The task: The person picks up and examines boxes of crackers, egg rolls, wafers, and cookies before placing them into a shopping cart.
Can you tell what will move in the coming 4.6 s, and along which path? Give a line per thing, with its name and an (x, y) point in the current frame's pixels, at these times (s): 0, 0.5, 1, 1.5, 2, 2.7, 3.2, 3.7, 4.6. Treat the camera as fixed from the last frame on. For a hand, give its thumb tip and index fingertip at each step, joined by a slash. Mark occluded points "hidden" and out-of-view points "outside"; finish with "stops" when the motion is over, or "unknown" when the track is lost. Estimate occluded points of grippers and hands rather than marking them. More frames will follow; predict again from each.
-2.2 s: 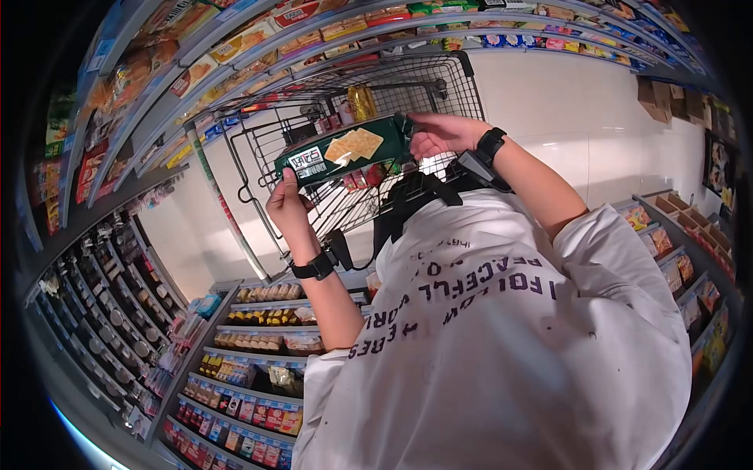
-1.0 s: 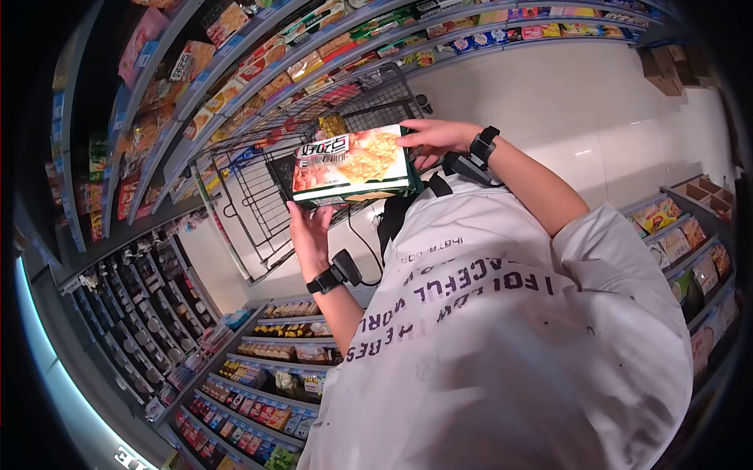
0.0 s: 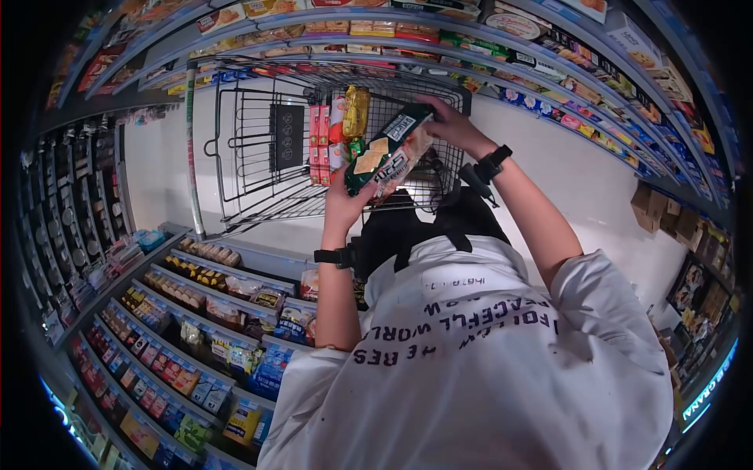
dark green walnut cracker pack: (389, 150) (383, 132) (365, 149) (362, 147) (370, 148) (368, 154) stops
left hand: (374, 185)/(355, 163) (377, 158)/(364, 148) (372, 181)/(358, 170) (368, 175)/(352, 167) (369, 177)/(359, 173) (366, 195)/(357, 187) (346, 170)/(348, 172) (119, 246)/(121, 217) unknown
right hand: (425, 128)/(418, 97) (376, 133)/(380, 134) (374, 158)/(375, 154) (367, 168)/(372, 156) (370, 169)/(378, 160) (366, 174)/(372, 165) (423, 196)/(422, 191) (453, 222)/(449, 216) unknown

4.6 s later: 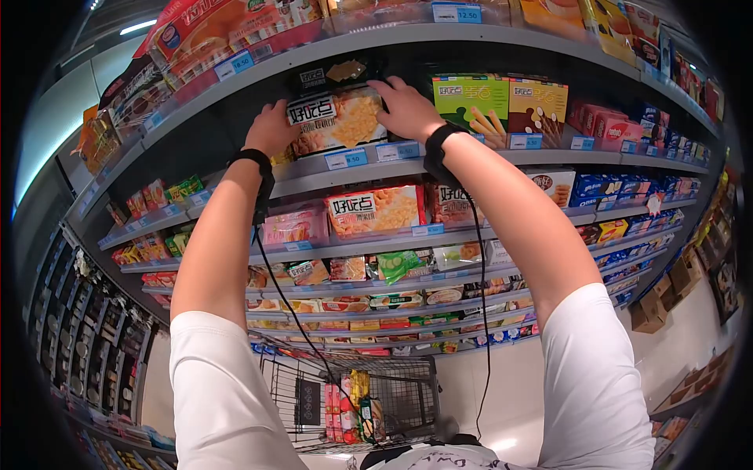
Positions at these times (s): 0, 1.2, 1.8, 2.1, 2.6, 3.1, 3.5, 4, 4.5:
dark green walnut cracker pack: (338, 121) (381, 369) (416, 437) (382, 437) (340, 435) (331, 439) (320, 433) (294, 453) (294, 441)
left hand: (295, 127)/(285, 104) (334, 365)/(333, 353) (405, 455)/(396, 428) (360, 455)/(341, 428) (285, 437)/(293, 432) (271, 441)/(278, 429) (262, 442)/(277, 437) (255, 443)/(270, 440) (265, 444)/(280, 442)
right hand: (381, 113)/(372, 84) (432, 365)/(431, 321) (455, 427)/(444, 401) (423, 438)/(413, 409) (357, 435)/(364, 423) (338, 437)/(351, 424) (332, 435)/(341, 424) outside/(263, 459) outside/(264, 455)

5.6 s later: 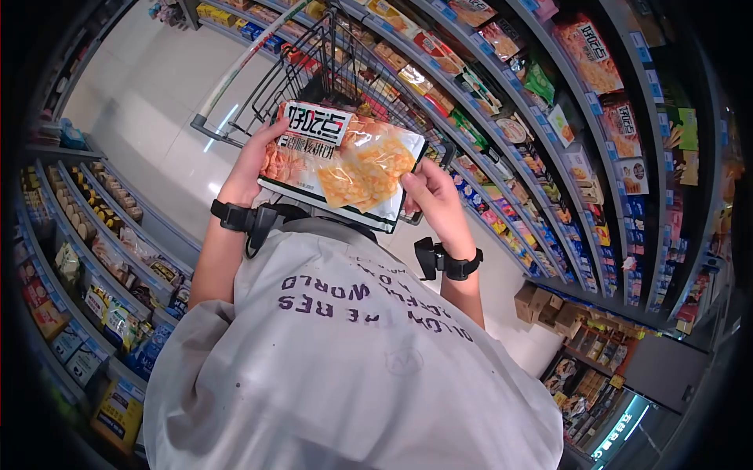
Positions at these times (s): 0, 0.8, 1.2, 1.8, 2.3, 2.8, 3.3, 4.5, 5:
dark green walnut cracker pack: (342, 163) (365, 157) (359, 170) (423, 157) (467, 188) (476, 184) (495, 198) (425, 182) (400, 164)
left hand: (287, 121)/(299, 122) (295, 117)/(298, 120) (324, 150)/(310, 155) (396, 207)/(415, 175) (484, 245)/(503, 227) (532, 222)/(550, 208) (548, 236)/(562, 225) (438, 176)/(425, 166) (404, 165)/(389, 156)
right hand: (405, 177)/(408, 187) (432, 175)/(412, 162) (389, 172)/(382, 158) unknown

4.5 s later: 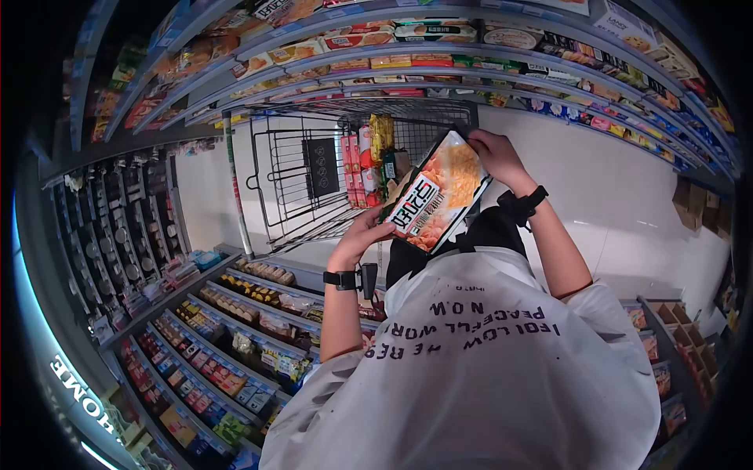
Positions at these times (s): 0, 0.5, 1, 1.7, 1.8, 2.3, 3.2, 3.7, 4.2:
dark green walnut cracker pack: (395, 168) (395, 168) (395, 168) (393, 181) (393, 183) (400, 191) (419, 184) (433, 173) (433, 173)
dark green walnut cracker pack: (435, 192) (431, 176) (382, 145) (358, 159) (361, 157) (376, 170) (394, 188) (414, 174) (414, 174)
left hand: (394, 225)/(394, 205) (405, 187)/(395, 179) (380, 149)/(372, 156) (357, 155)/(355, 160) (359, 154)/(355, 158) (374, 170)/(368, 168) (415, 199)/(410, 193) (367, 164)/(374, 164) (237, 201)/(238, 191)
right hand: (473, 141)/(469, 139) (429, 124)/(431, 118) (379, 159)/(384, 147) (391, 164)/(395, 144) (393, 165)/(394, 151) (395, 171)/(397, 158) (411, 193)/(426, 177) (426, 186)/(430, 187) (430, 223)/(432, 216)

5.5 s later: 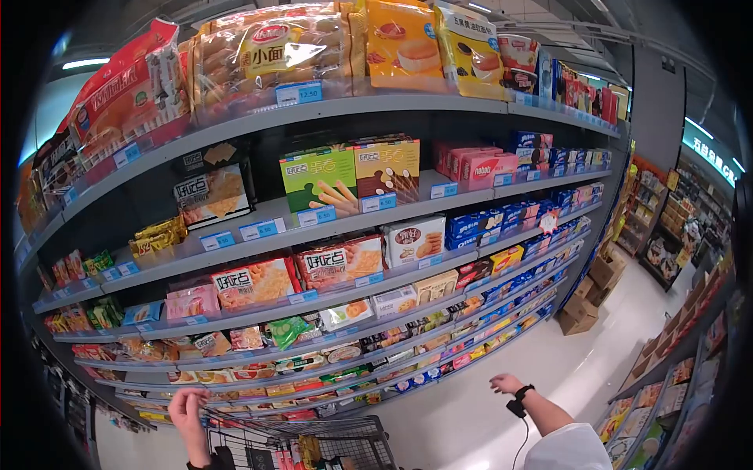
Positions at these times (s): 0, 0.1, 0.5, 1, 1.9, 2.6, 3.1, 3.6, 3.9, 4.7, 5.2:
green egg roll box: (320, 183) (320, 183) (320, 183) (320, 183) (325, 177) (317, 183) (304, 180) (315, 309) (328, 386) (347, 458) (387, 439)
green egg roll box: hidden hidden hidden hidden hidden hidden (304, 136) (301, 265) (307, 351) outside (311, 464)
left hand: (198, 394)/(205, 393) (195, 369)/(202, 370) (244, 248)/(246, 228) (334, 176)/(320, 135) (325, 187)/(311, 150) (312, 192)/(309, 140) (276, 227)/(241, 174) (296, 315)/(240, 264) (332, 443)/(276, 408) outside/(304, 461) outside/(288, 462)
right hand: (491, 383)/(489, 383) (508, 352)/(506, 347) (484, 222)/(480, 194) (418, 153)/(419, 120) (359, 170)/(353, 132) (336, 181)/(313, 143) (328, 170)/(309, 125) (341, 302)/(305, 260) (355, 372)/(311, 349) (349, 465)/(349, 447) (401, 429)/(386, 434)

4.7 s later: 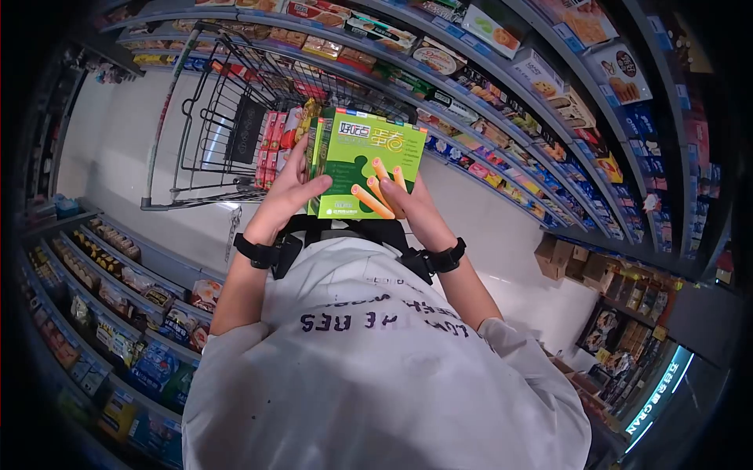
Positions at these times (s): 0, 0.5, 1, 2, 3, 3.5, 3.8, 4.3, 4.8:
green egg roll box: (371, 167) (428, 181) (363, 168) (388, 136) (366, 139) (368, 148) (351, 142) (380, 102) (345, 138)
green egg roll box: (316, 159) (331, 144) (296, 161) (238, 141) (283, 79) (272, 151) (252, 147) (210, 135) (220, 157)
left hand: (330, 178)/(312, 135) (285, 139)/(297, 124) (297, 178)/(311, 161) (211, 173)/(187, 136) (246, 159)/(228, 92) (291, 182)/(271, 104) (274, 160)/(256, 108) (158, 160)/(174, 123) (165, 176)/(185, 149)
right hand: (386, 181)/(391, 155) (463, 186)/(441, 175) (397, 156)/(357, 153) (424, 168)/(428, 119) (404, 157)/(386, 105) (384, 133)/(352, 128) (385, 123)/(357, 121) (419, 117)/(411, 99) (406, 143)/(401, 96)

